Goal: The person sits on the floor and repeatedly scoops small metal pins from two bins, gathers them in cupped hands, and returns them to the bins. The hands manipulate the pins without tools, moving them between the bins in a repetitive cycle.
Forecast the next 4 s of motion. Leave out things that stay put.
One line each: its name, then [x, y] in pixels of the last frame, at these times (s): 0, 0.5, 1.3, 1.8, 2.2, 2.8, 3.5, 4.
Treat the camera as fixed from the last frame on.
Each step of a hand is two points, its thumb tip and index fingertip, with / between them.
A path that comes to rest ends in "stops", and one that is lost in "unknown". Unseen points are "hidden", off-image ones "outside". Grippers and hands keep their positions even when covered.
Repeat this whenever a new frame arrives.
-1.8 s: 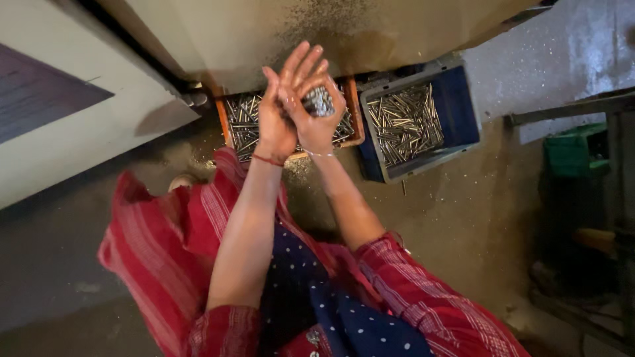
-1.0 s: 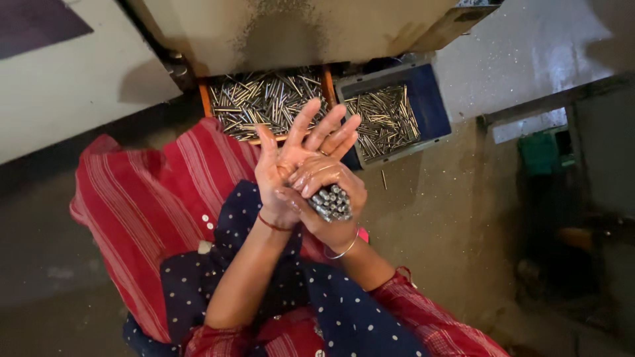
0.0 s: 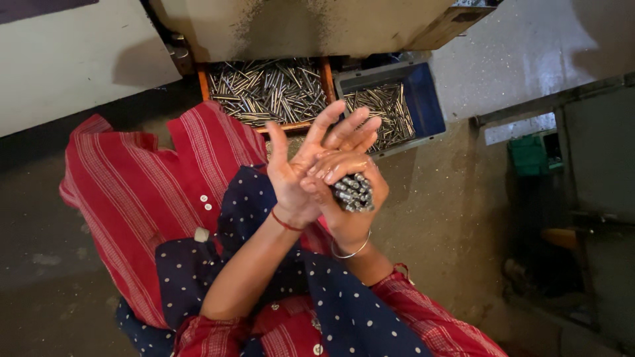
bundle of steel pins: [351, 191] [357, 184] [350, 196] [349, 203] [348, 177] [361, 135] [362, 135] [362, 142]
left hand: [263, 123]/[343, 100] [247, 134]/[329, 103] [258, 130]/[326, 109] [259, 131]/[329, 110] [266, 122]/[327, 117] [294, 67]/[352, 66] [329, 97]/[348, 89] [327, 104]/[343, 91]
right hand: [309, 176]/[332, 177] [316, 173]/[338, 170] [300, 192]/[331, 186] [303, 198]/[331, 189] [310, 165]/[338, 155] [378, 78]/[371, 87] [370, 83]/[372, 103] [371, 89]/[374, 110]

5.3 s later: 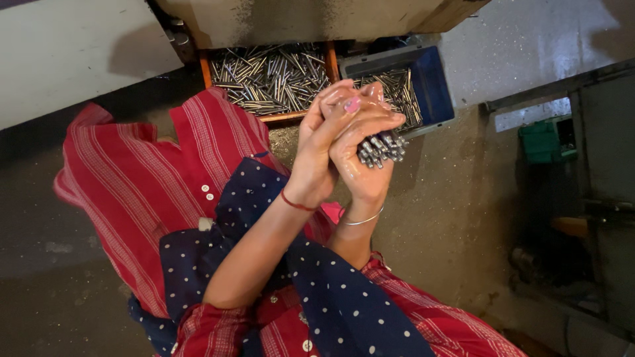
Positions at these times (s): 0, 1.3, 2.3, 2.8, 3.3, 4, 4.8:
bundle of steel pins: [380, 148] [369, 144] [360, 140] [372, 130] [397, 117] hidden hidden
left hand: [346, 106]/[348, 82] [333, 103]/[346, 84] [324, 98]/[343, 85] [282, 52]/[294, 44] [262, 33]/[256, 29] [268, 15]/[264, 11] [270, 7]/[268, 2]
right hand: [382, 82]/[384, 99] [377, 83]/[377, 106] [369, 82]/[373, 104] [383, 97]/[382, 102] [402, 102]/[403, 101] [252, 106]/[244, 80] [238, 83]/[244, 65]

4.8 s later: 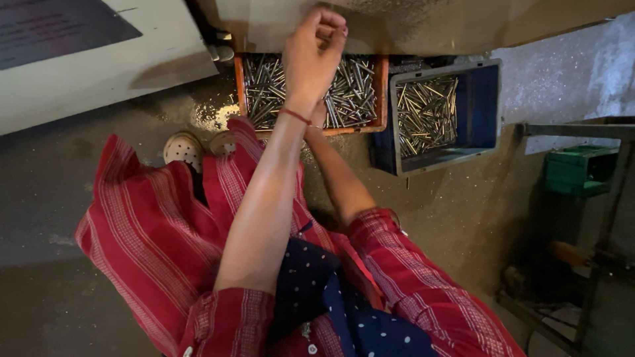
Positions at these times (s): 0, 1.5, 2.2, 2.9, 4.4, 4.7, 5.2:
right hand: [276, 94]/[285, 73] [299, 62]/[299, 45] [295, 70]/[291, 62] [308, 36]/[297, 27] [301, 51]/[298, 42] [302, 63]/[298, 56] [319, 63]/[307, 51]

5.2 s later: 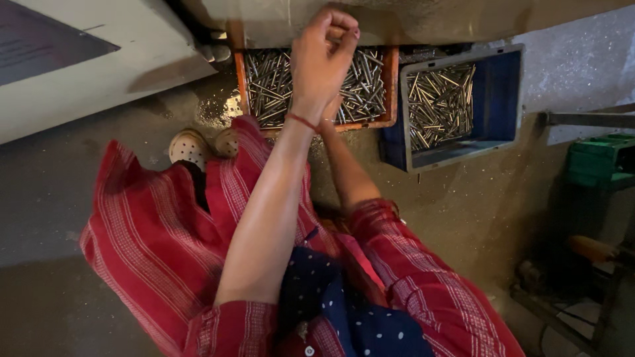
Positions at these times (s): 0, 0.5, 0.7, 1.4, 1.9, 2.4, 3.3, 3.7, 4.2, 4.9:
bundle of steel pins: hidden hidden hidden hidden [362, 56] [397, 165] [417, 297] [428, 320] [438, 320] [440, 330]
left hand: [354, 30]/[351, 25] [351, 31]/[349, 24] [355, 33]/[352, 28] [356, 31]/[352, 24] [305, 23]/[313, 27] [348, 121]/[389, 105] [389, 228]/[443, 205] [399, 241]/[456, 219] [402, 238]/[465, 221] [408, 245]/[467, 230]
right hand: [322, 58]/[310, 44] [310, 60]/[310, 45] [323, 48]/[313, 31] [306, 54]/[305, 42] [354, 29]/[351, 27] [375, 162]/[398, 154] [375, 295]/[399, 294] [389, 312]/[411, 318] [386, 335]/[417, 316] [383, 340]/[418, 321]

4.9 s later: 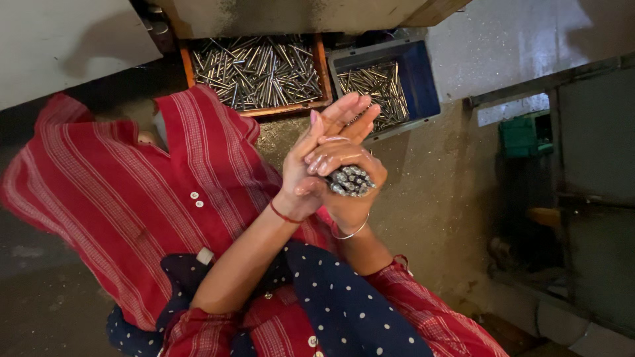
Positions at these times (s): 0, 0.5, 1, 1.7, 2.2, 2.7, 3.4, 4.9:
bundle of steel pins: [349, 180] [345, 181] [352, 155] [363, 139] [372, 145] [376, 145] [370, 146] [363, 144]
left hand: [310, 113]/[356, 96] [310, 118]/[346, 101] [275, 110]/[325, 82] [335, 89]/[380, 83] [344, 99]/[378, 92] [349, 101]/[381, 95] [344, 100]/[374, 101] [334, 102]/[360, 99]
right hand: [296, 187]/[324, 168] [292, 186]/[321, 168] [329, 160]/[340, 144] [394, 93]/[386, 94] [394, 104]/[388, 86] [385, 100]/[387, 81] [384, 103]/[382, 101] [373, 96]/[374, 104]

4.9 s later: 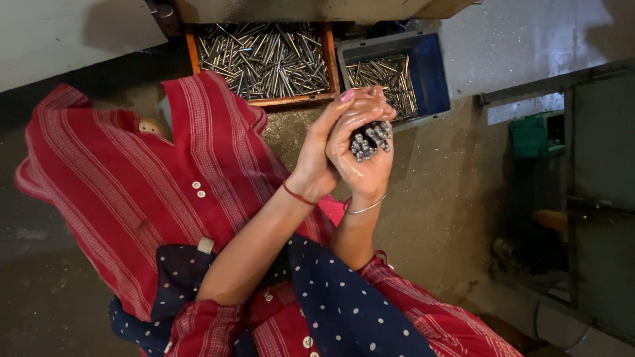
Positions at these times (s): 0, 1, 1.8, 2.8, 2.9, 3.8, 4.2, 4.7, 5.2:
bundle of steel pins: [370, 140] [381, 144] [414, 146] [397, 140] [397, 138] [399, 140] [398, 139] [427, 152] [419, 163]
single steel pin: hidden hidden [393, 163] [368, 190] [376, 205] [385, 209] [383, 209] [343, 104] hidden
left hand: [342, 95]/[369, 93] [331, 122]/[332, 111] [379, 174]/[382, 159] [369, 172]/[383, 171] [376, 199]/[382, 191] [388, 207]/[388, 196] [383, 195]/[390, 186] [328, 83]/[341, 84] [323, 110]/[321, 114]
right hand: [383, 90]/[384, 98] [432, 99]/[415, 112] [483, 119]/[455, 128] [453, 101]/[432, 119] [446, 105]/[432, 123] [448, 104]/[430, 121] [452, 103]/[429, 120] [479, 126]/[457, 138] [457, 143]/[441, 153]

